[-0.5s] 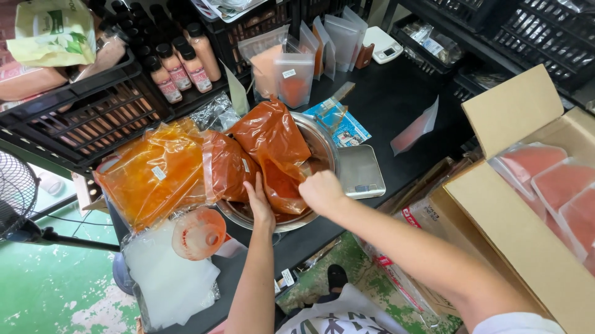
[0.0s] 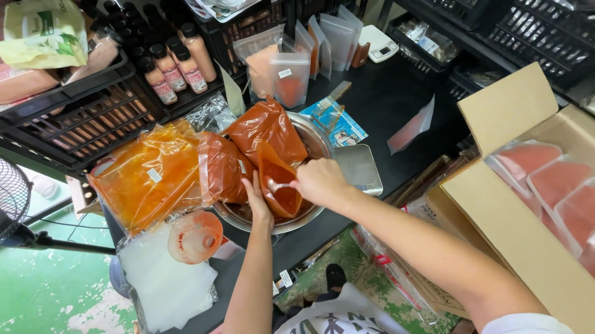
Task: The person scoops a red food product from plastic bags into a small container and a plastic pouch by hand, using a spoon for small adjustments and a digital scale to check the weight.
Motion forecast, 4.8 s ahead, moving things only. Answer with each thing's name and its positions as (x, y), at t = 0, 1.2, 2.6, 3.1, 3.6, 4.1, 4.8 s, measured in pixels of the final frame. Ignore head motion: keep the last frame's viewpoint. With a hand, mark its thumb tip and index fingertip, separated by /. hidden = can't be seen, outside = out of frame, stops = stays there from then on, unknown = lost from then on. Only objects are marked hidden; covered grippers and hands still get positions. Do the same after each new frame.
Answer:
metal spoon: (282, 186) (298, 176) (271, 186) (280, 185) (288, 184) (278, 187) (280, 179)
right hand: (294, 184)/(308, 184) (305, 195)/(309, 188) (285, 181)/(290, 184) (287, 187)/(289, 195) (299, 184)/(303, 189) (288, 182)/(293, 187) (297, 209)/(301, 213)

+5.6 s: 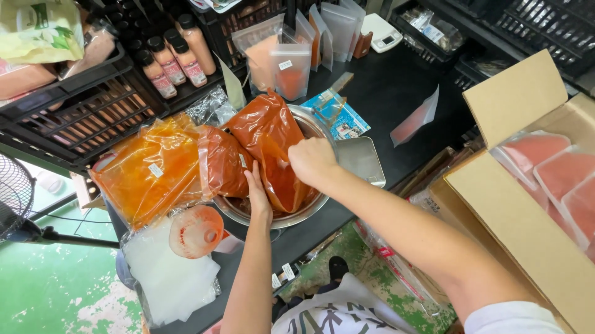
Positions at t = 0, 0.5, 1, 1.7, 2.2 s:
metal spoon: (284, 164) (274, 184) hidden hidden hidden
right hand: (299, 158)/(302, 166) (287, 179)/(295, 183) (307, 187)/(312, 187) (284, 196)/(291, 195) (293, 178)/(297, 183)

